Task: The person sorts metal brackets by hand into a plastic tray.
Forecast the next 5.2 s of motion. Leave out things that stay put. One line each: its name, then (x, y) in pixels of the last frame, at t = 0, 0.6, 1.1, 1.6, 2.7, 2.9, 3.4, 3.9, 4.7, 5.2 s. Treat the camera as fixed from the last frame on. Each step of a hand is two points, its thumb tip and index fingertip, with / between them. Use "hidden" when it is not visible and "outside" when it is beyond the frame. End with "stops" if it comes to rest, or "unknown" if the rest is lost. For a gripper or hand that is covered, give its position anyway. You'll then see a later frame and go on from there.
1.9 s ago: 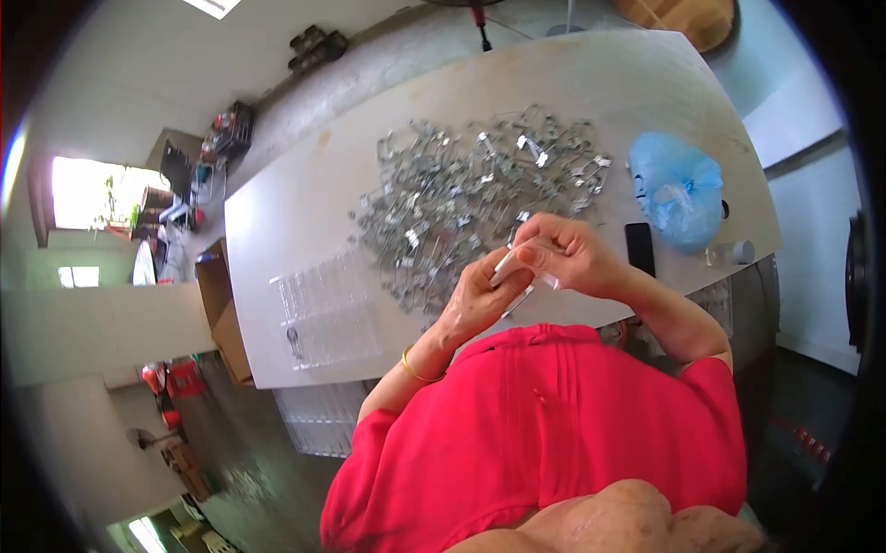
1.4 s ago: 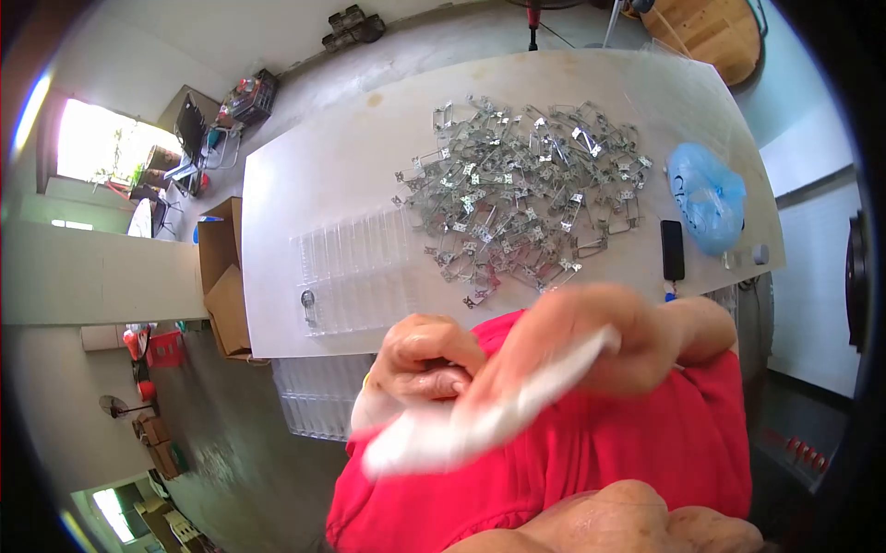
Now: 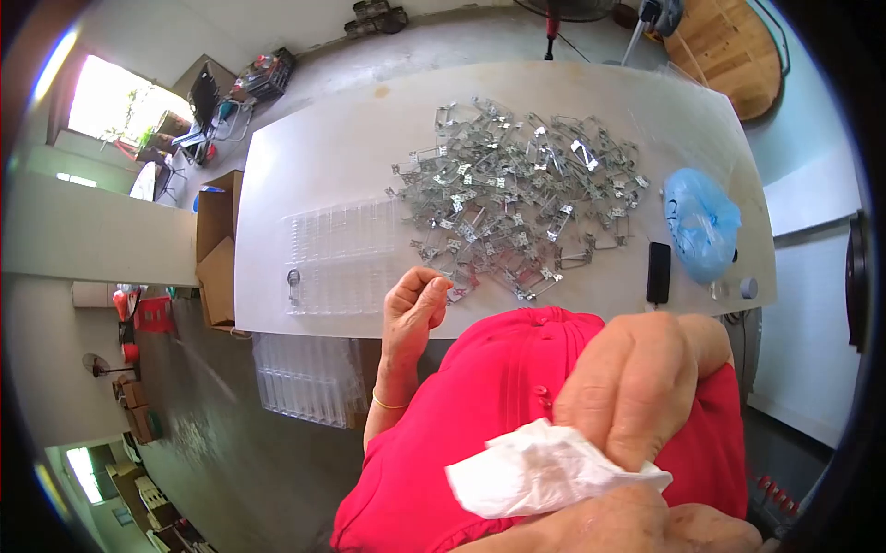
white tissue: (543, 470) (525, 267) (434, 509) (403, 540) (467, 347) (380, 511) (593, 440) (733, 196) (719, 206) (713, 196)
left hand: (439, 279)/(447, 285) (421, 280)/(427, 287) (420, 279)/(426, 286) (416, 288)/(422, 294) (431, 271)/(436, 278) (434, 271)/(438, 277) (459, 258)/(463, 267) (500, 241)/(501, 249) (563, 222)/(563, 230) (574, 223)/(573, 233)
right hand: (654, 480)/(621, 474) (570, 257)/(561, 253) (534, 547)/(493, 545) (451, 543)/(424, 542) (520, 338)/(484, 293) (499, 489)/(420, 490) (612, 477)/(572, 476) (749, 209)/(745, 193) (722, 208)/(723, 211) (715, 195)/(714, 197)

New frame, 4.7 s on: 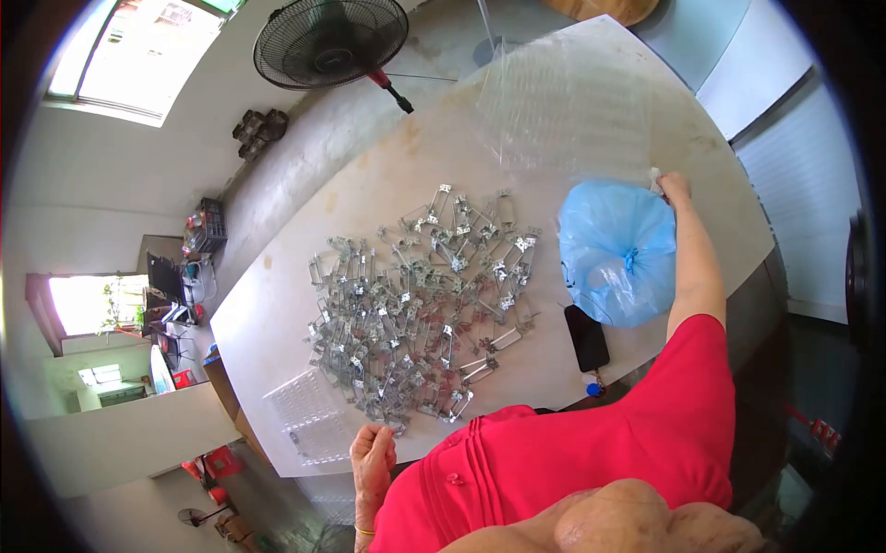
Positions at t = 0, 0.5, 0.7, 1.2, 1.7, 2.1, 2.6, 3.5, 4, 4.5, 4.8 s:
thin metal pin: hidden hidden hidden hidden (339, 450) (336, 466) (351, 476) (355, 484) (357, 489) (362, 480) (370, 481)
left hand: (388, 429)/(392, 434) (399, 424)/(404, 430) (397, 423)/(402, 429) (357, 426)/(363, 422) (327, 438)/(328, 434) (328, 454)/(331, 455) (347, 465)/(351, 465) (376, 506)/(378, 504) (353, 480)/(353, 478) (355, 470)/(356, 468) (360, 471)/(361, 470)
right hand: (659, 182)/(662, 181) (642, 174)/(642, 176) (645, 173)/(645, 174) (602, 157)/(599, 154) (348, 458)/(335, 455) (355, 484)/(339, 483) (532, 479)/(542, 481) (550, 463)/(554, 461) (550, 444)/(552, 423) (550, 447)/(551, 428) (564, 406)/(564, 400)

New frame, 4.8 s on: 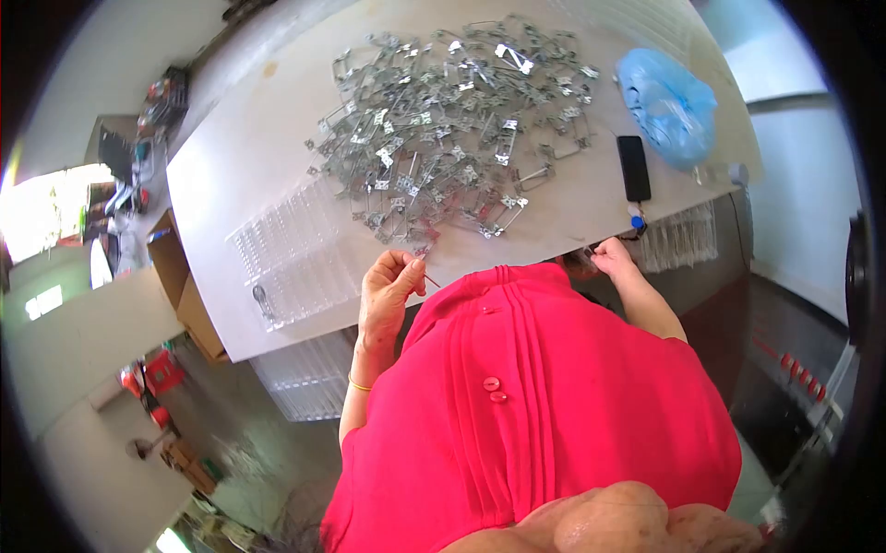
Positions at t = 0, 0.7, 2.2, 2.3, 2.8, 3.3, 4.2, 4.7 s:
thin metal pin: (432, 281) (480, 245) (430, 273) (428, 267) (402, 242) (377, 250) (362, 210) (355, 189)
metal bracket: hidden hidden (388, 228) (397, 234) (385, 269) (357, 275) (372, 249) (358, 228)
left hand: (420, 261)/(417, 263) (468, 233)/(460, 235) (387, 228)/(384, 226) (386, 232)/(382, 231) (357, 252)/(359, 249) (332, 280)/(354, 258) (367, 236)/(379, 235) (342, 225)/(363, 220)
right hand: (598, 247)/(598, 241) (497, 242)/(482, 229) (442, 277)/(438, 274) (439, 274)/(436, 272) (406, 251)/(402, 251) (383, 263)/(374, 263) (360, 228)/(353, 223) (366, 202)/(358, 187)

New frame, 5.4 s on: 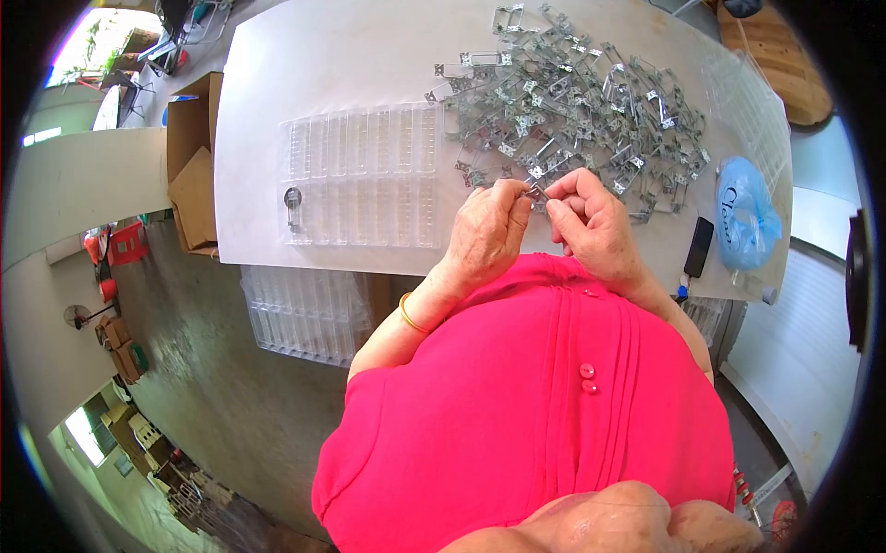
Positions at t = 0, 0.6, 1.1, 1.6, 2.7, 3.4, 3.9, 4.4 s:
thin metal pin: (544, 196) (545, 207) hidden hidden (561, 202) (570, 199) (576, 197) (565, 195)
metal bracket: (534, 200) (537, 211) (545, 214) (548, 213) (545, 202) (560, 231) (519, 242) (557, 213)
left hand: (528, 204)/(525, 193) (531, 215)/(527, 202) (532, 230)/(540, 214) (549, 220)/(544, 215) (530, 192)/(546, 215) (555, 235)/(547, 232) (526, 187)/(554, 216) (550, 214)/(544, 219)
right hand: (557, 205)/(555, 197) (559, 221)/(562, 213) (558, 214)/(557, 207) (565, 204)/(559, 209) (573, 206)/(570, 211) (570, 203)/(569, 216) (588, 200)/(581, 199) (570, 218)/(572, 218)

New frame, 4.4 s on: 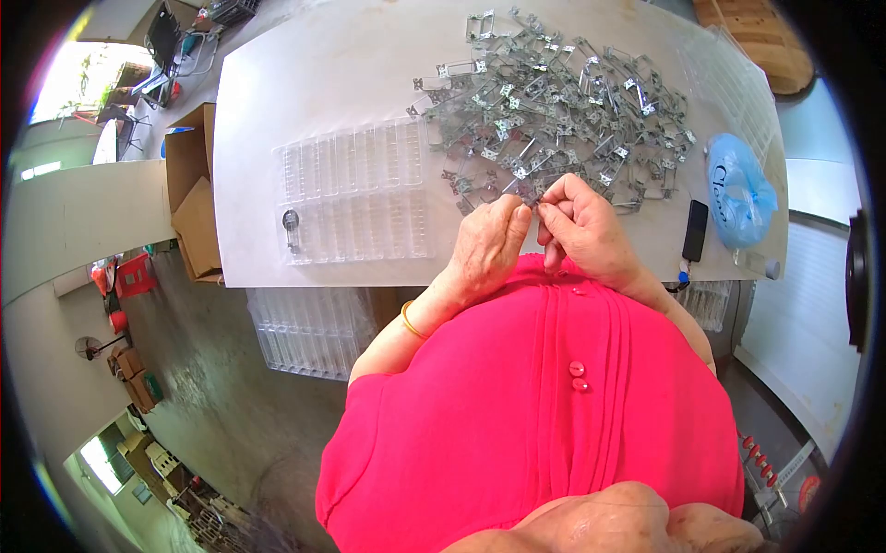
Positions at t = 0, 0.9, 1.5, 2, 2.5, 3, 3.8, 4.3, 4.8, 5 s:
thin metal pin: (537, 188) (519, 188) (532, 184) hidden hidden hidden hidden hidden hidden hidden
metal bracket: (532, 206) (499, 182) (502, 178) (534, 215) (530, 214) (521, 204) (526, 210) (521, 200) (515, 191) (515, 192)
left hand: (523, 207)/(521, 215) (481, 170)/(505, 142) (476, 168)/(498, 135) (513, 208)/(521, 218) (522, 216)/(533, 233) (506, 204)/(525, 218) (524, 232)/(520, 227) (533, 251)/(528, 250) (500, 192)/(512, 212) (503, 200)/(513, 216)
right hand: (544, 210)/(546, 209) (532, 195)/(533, 194) (531, 194)/(539, 189) (557, 212)/(563, 202) (553, 201)/(554, 196) (552, 206)/(552, 198) (546, 200)/(540, 197) (579, 168)/(585, 183) (552, 192)/(554, 201) (549, 195)/(551, 202)

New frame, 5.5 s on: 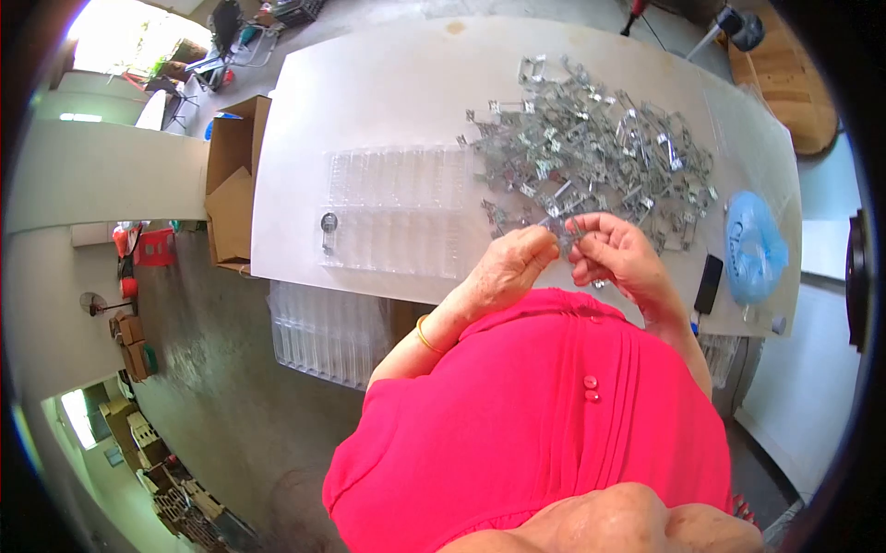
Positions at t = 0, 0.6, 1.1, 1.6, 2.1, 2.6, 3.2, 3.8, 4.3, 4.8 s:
thin metal pin: hidden hidden (597, 213) hidden hidden hidden (616, 243) (561, 245) (517, 247) (450, 218)
metal bracket: (561, 235) (569, 260) (536, 226) (547, 223) (564, 241) (570, 261) (616, 246) (583, 263) (342, 238) (323, 177)
left hand: (555, 253)/(550, 255) (561, 273)/(549, 271) (530, 218)/(542, 242) (540, 225)/(548, 242) (554, 242)/(547, 243) (561, 261)/(556, 271) (536, 242)/(553, 239) (593, 293)/(577, 261) (363, 244)/(344, 244) (333, 184)/(325, 188)
right hand: (586, 233)/(579, 228) (588, 239)/(585, 248) (619, 211)/(619, 210) (583, 233)/(590, 231) (576, 236)/(579, 242) (591, 240)/(592, 238) (626, 243)/(616, 241) (591, 262)/(581, 265) (528, 255)/(528, 259) (455, 221)/(457, 225)

